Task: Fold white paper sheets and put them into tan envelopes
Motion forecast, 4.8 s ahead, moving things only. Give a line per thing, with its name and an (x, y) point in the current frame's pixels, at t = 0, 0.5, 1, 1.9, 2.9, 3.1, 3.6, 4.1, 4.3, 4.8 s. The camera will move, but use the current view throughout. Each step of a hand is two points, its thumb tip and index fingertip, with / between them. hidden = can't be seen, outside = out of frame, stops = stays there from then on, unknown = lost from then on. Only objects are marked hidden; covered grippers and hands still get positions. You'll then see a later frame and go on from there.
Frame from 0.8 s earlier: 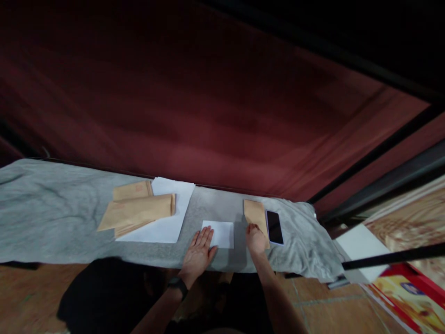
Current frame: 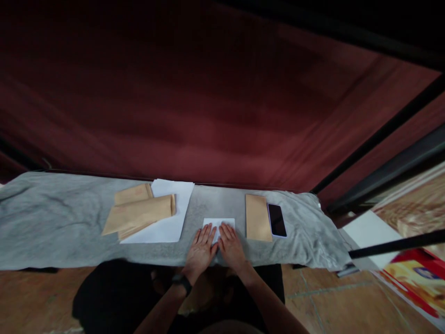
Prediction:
tan envelope: (138, 213) (138, 213) (138, 213) (138, 213) (138, 213) (138, 213) (138, 213) (140, 213) (142, 212) (177, 233)
left hand: (216, 244)/(216, 229) (221, 239)/(220, 226) (216, 235)/(211, 220) (223, 254)/(225, 236) (215, 244)/(211, 228) (220, 238)/(216, 224) (189, 229)/(188, 207) (159, 226)/(165, 197) (162, 222)/(166, 195) (195, 242)/(197, 211)

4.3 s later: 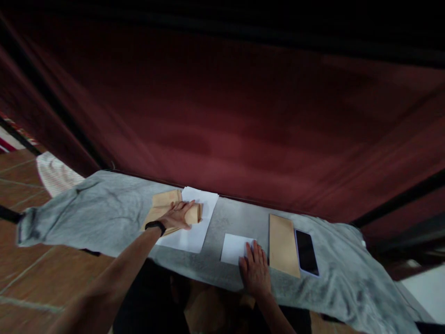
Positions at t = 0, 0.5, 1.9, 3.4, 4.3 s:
folded white paper: (238, 250) (238, 250) (241, 249) (252, 251) (259, 250)
tan envelope: (174, 216) (202, 245) (209, 251) (206, 253) (211, 246)
left hand: (188, 228)/(194, 203) (216, 257)/(222, 225) (207, 266)/(215, 234) (208, 269)/(213, 234) (214, 255)/(224, 229)
right hand: (242, 261)/(247, 245) (246, 259)/(248, 245) (253, 252)/(254, 249) (268, 253)/(264, 249) (273, 252)/(272, 256)

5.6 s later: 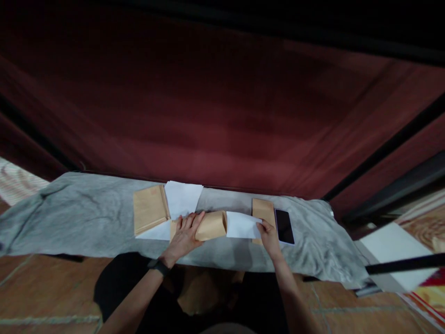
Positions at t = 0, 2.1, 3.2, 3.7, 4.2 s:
tan envelope: (199, 227) (212, 232) (219, 231) (222, 224) (222, 222)
left hand: (201, 238)/(204, 213) (213, 243)/(224, 221) (218, 242)/(237, 228) (214, 240)/(236, 235) (220, 237)/(212, 225)

